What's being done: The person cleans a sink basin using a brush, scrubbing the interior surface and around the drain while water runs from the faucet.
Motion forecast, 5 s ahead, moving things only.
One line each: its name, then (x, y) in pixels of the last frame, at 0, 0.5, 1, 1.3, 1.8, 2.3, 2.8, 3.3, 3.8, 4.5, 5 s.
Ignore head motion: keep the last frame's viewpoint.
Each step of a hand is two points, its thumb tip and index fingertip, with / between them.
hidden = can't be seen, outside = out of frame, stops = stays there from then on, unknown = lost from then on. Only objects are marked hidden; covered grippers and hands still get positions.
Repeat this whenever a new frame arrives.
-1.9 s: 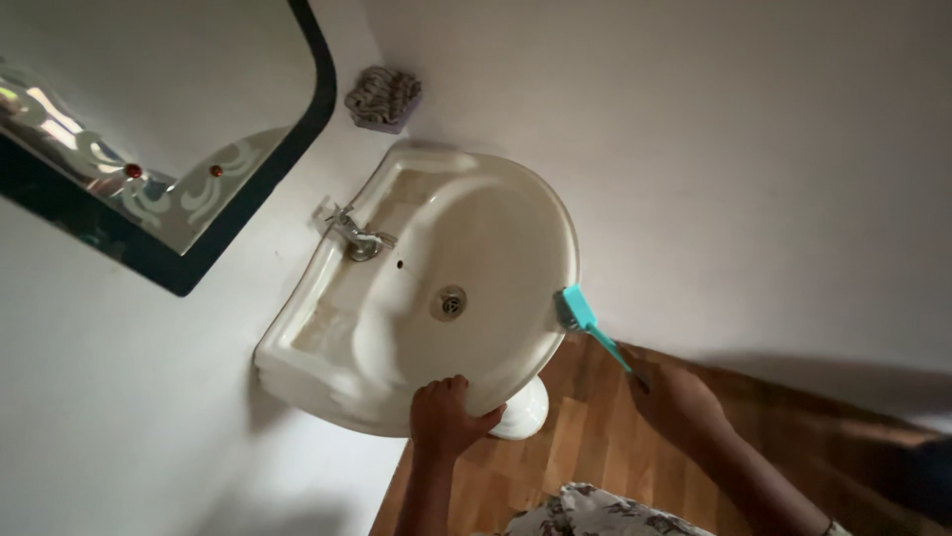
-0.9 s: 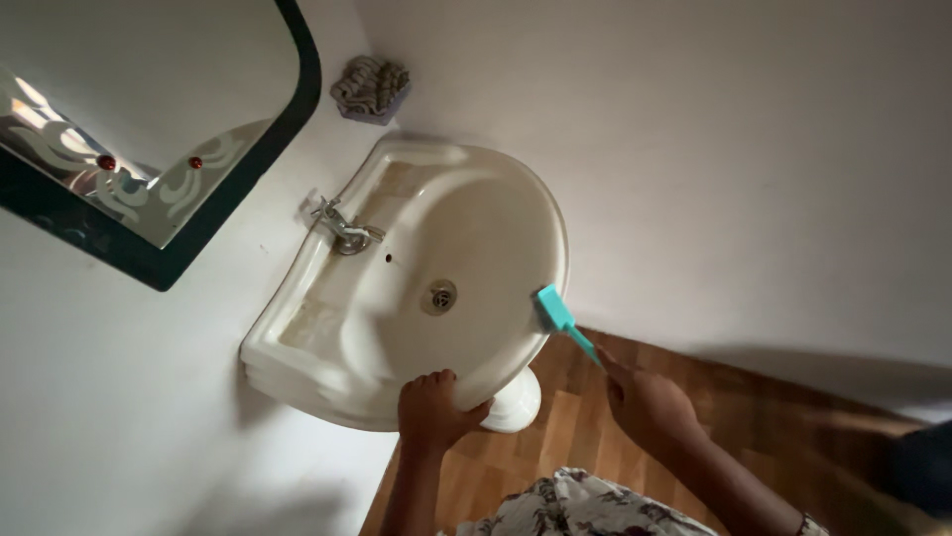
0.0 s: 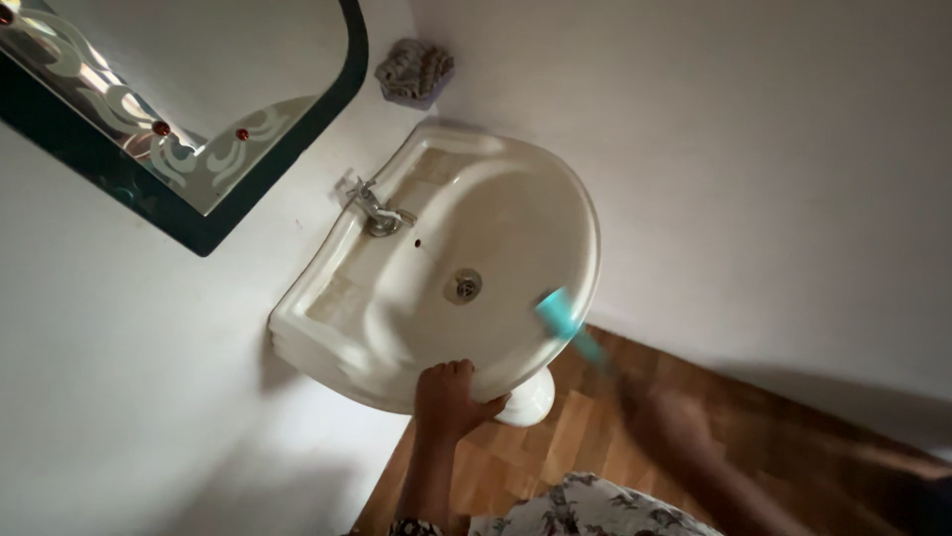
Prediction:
teal long-handled scrub brush: (589, 348) (575, 341) (601, 346) (567, 410) (551, 416) (542, 393) (549, 406) (544, 413) (556, 397) (616, 342) (625, 345)
right hand: (613, 400)/(610, 385) (597, 393)/(594, 379) (623, 399)/(617, 380) (615, 437)/(612, 413) (601, 441)/(590, 407) (587, 432)/(588, 412) (596, 444)/(598, 433) (594, 438)/(585, 420) (606, 426)/(594, 403) (636, 389)/(637, 369) (641, 385)/(633, 353)

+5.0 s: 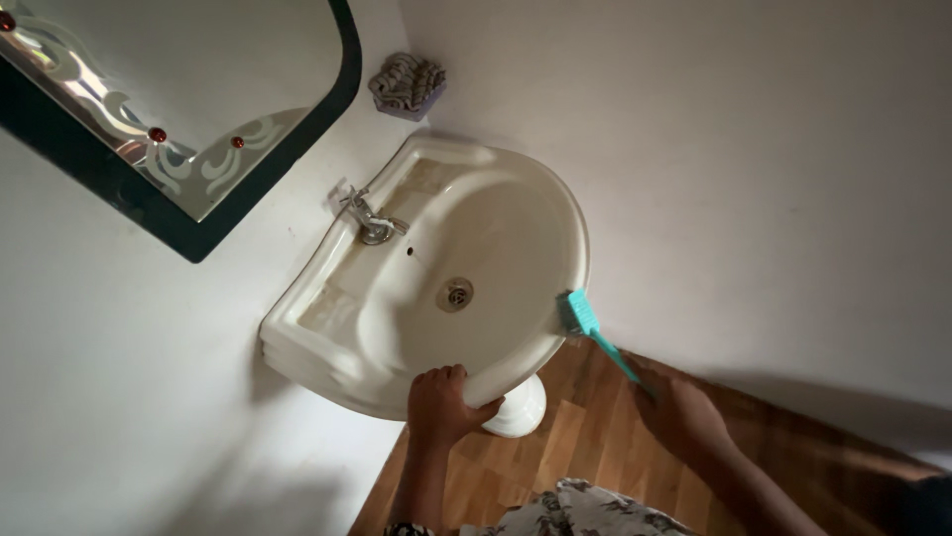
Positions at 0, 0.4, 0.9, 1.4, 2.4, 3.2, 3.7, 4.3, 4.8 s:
teal long-handled scrub brush: (611, 351) (581, 374) (570, 383) (571, 388) (612, 347) (584, 348) (555, 379) (615, 329) (633, 290)
left hand: (499, 403)/(464, 381) (500, 411)/(464, 385) (493, 406)/(460, 386) (491, 403)/(457, 382) (513, 398)/(486, 370) (519, 377)/(495, 365) (514, 381)/(491, 368) (527, 383)/(501, 374) (540, 387)/(511, 373)
right hand: (627, 392)/(620, 360) (613, 425)/(617, 415) (595, 427)/(584, 394) (595, 428)/(592, 420) (617, 392)/(611, 369) (595, 393)/(593, 366) (563, 430)/(570, 392) (636, 368)/(631, 340) (666, 335)/(648, 305)

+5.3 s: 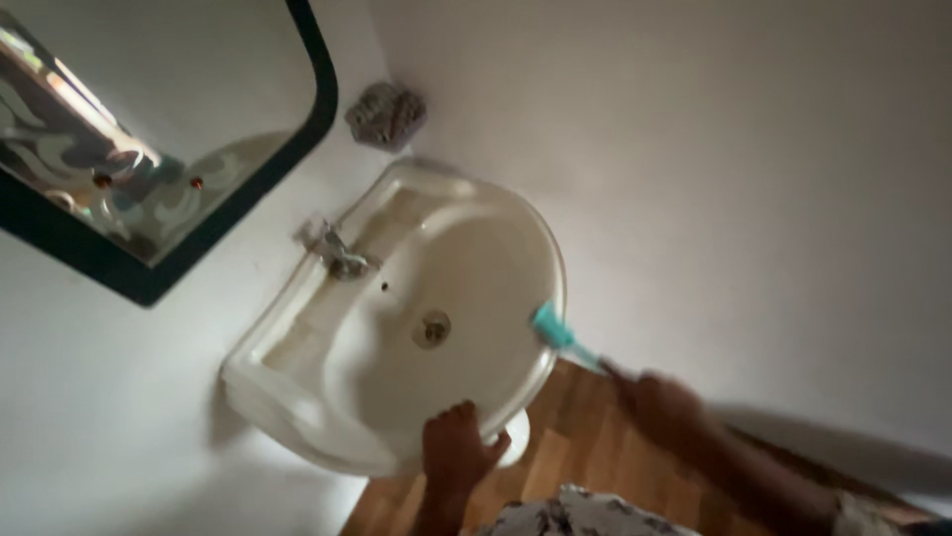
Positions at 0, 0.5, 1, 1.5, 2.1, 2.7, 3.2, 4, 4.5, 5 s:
teal long-handled scrub brush: (589, 360) (534, 412) (528, 421) (562, 342) (542, 371) (581, 331) (593, 297) (602, 320) (607, 272) (616, 276)
left hand: (503, 433)/(472, 421) (495, 423)/(468, 412) (493, 426)/(468, 409) (508, 416)/(476, 391) (518, 380)/(482, 377) (540, 394)/(508, 386) (540, 389)/(513, 378) (566, 383)/(535, 375) (565, 377)/(533, 373) (568, 370)/(531, 363)
right hand: (619, 389)/(610, 358) (590, 457)/(569, 415) (572, 459)/(565, 418) (591, 378)/(576, 341) (599, 373)/(577, 345) (624, 367)/(620, 360) (619, 329)/(609, 307) (644, 317)/(620, 316) (647, 294)/(633, 295) (656, 307)/(651, 314)

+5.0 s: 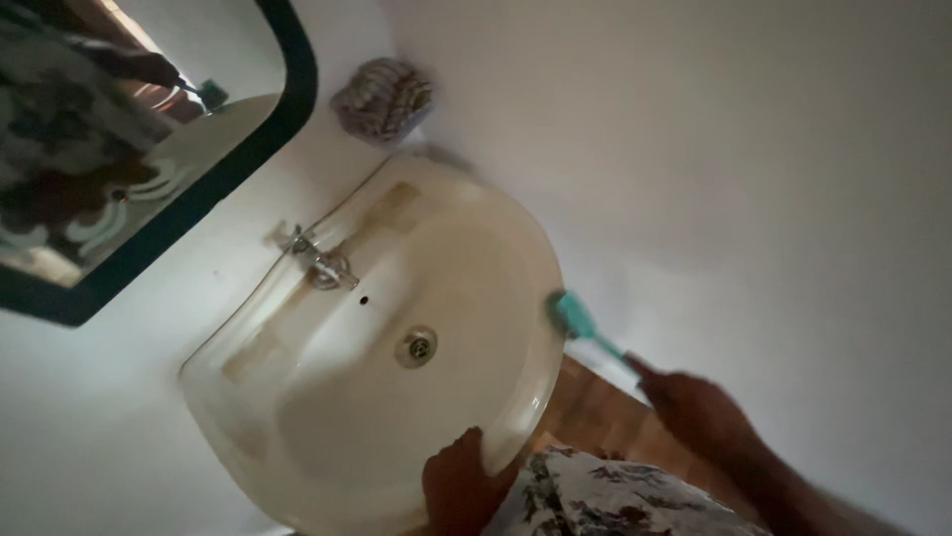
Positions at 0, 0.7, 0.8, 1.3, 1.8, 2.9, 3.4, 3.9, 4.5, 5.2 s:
teal long-handled scrub brush: (610, 348) (570, 347) (540, 437) (556, 455) (555, 375) (558, 388) (563, 426) (607, 384) (574, 420) (596, 364)
left hand: (519, 461)/(482, 437) (511, 477)/(475, 448) (510, 468)/(478, 450) (503, 476)/(468, 456) (503, 475)/(465, 465) (494, 468)/(457, 464) (499, 471)/(461, 473) (496, 480)/(458, 462) (501, 473)/(461, 453) (518, 447)/(478, 434)
right hand: (645, 405)/(640, 403) (606, 395)/(592, 364) (600, 436)/(576, 405) (606, 452)/(571, 429) (600, 430)/(571, 406) (581, 405)/(575, 390) (591, 405)/(577, 406) (630, 405)/(623, 412) (608, 414)/(608, 426) (623, 372)/(615, 376)

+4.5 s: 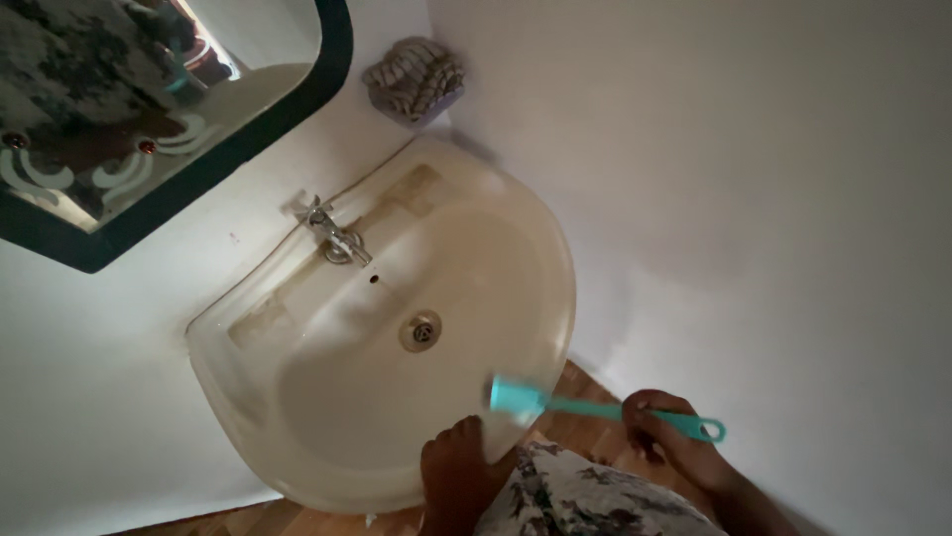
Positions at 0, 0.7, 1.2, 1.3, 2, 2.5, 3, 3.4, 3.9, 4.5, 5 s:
teal long-handled scrub brush: (601, 409) (626, 357) (614, 362) (640, 314) (577, 337) (610, 340) (638, 290) (640, 289) (623, 351) (643, 337) (655, 284)
left hand: (519, 453)/(480, 429) (540, 430)/(500, 412) (559, 418)/(516, 426) (559, 415)/(515, 425) (524, 410)/(494, 413) (531, 415)/(496, 423) (558, 405)/(518, 418) (565, 392)/(528, 404) (564, 400)/(521, 410) (596, 379)/(549, 388) (598, 384)/(556, 396)
right hand: (638, 407)/(636, 420) (653, 367)/(644, 371) (638, 355)/(631, 357) (641, 340)/(636, 341) (584, 327)/(584, 335) (638, 306)/(637, 323) (658, 276)/(657, 297) (660, 278)/(668, 303) (648, 312)/(644, 329) (669, 301)/(661, 312) (675, 289)/(664, 295)

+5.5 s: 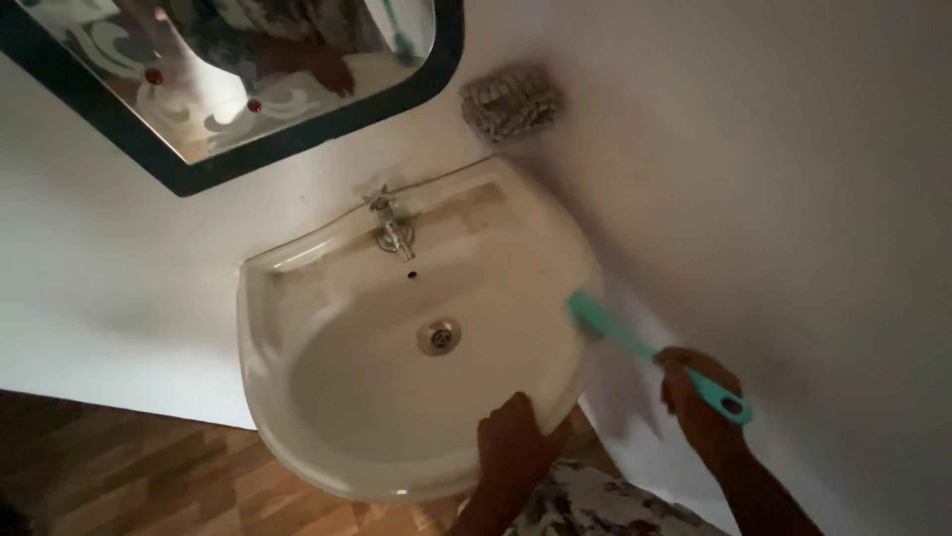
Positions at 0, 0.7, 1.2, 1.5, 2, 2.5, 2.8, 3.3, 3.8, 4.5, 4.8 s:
teal long-handled scrub brush: (652, 356) (628, 389) (646, 371) (642, 378) (677, 352) (665, 358) (671, 325) (641, 264) (663, 291) (557, 202) (594, 212)
left hand: (570, 427)/(527, 423) (574, 432)/(531, 426) (586, 428)/(543, 427) (587, 427)/(543, 428) (589, 437)/(551, 420) (605, 389)/(568, 340) (612, 370)/(570, 333) (624, 356)/(583, 339) (629, 343)/(583, 301) (619, 355)/(579, 312) (590, 351)/(578, 315)
right hand: (664, 369)/(656, 370) (660, 381)/(646, 385) (680, 354)/(667, 361) (679, 354)/(666, 361) (702, 359)/(690, 358) (673, 419)/(667, 362) (725, 374)/(668, 328) (647, 271)/(644, 280) (663, 296)/(660, 294) (574, 214)/(567, 201) (611, 223)/(604, 212)

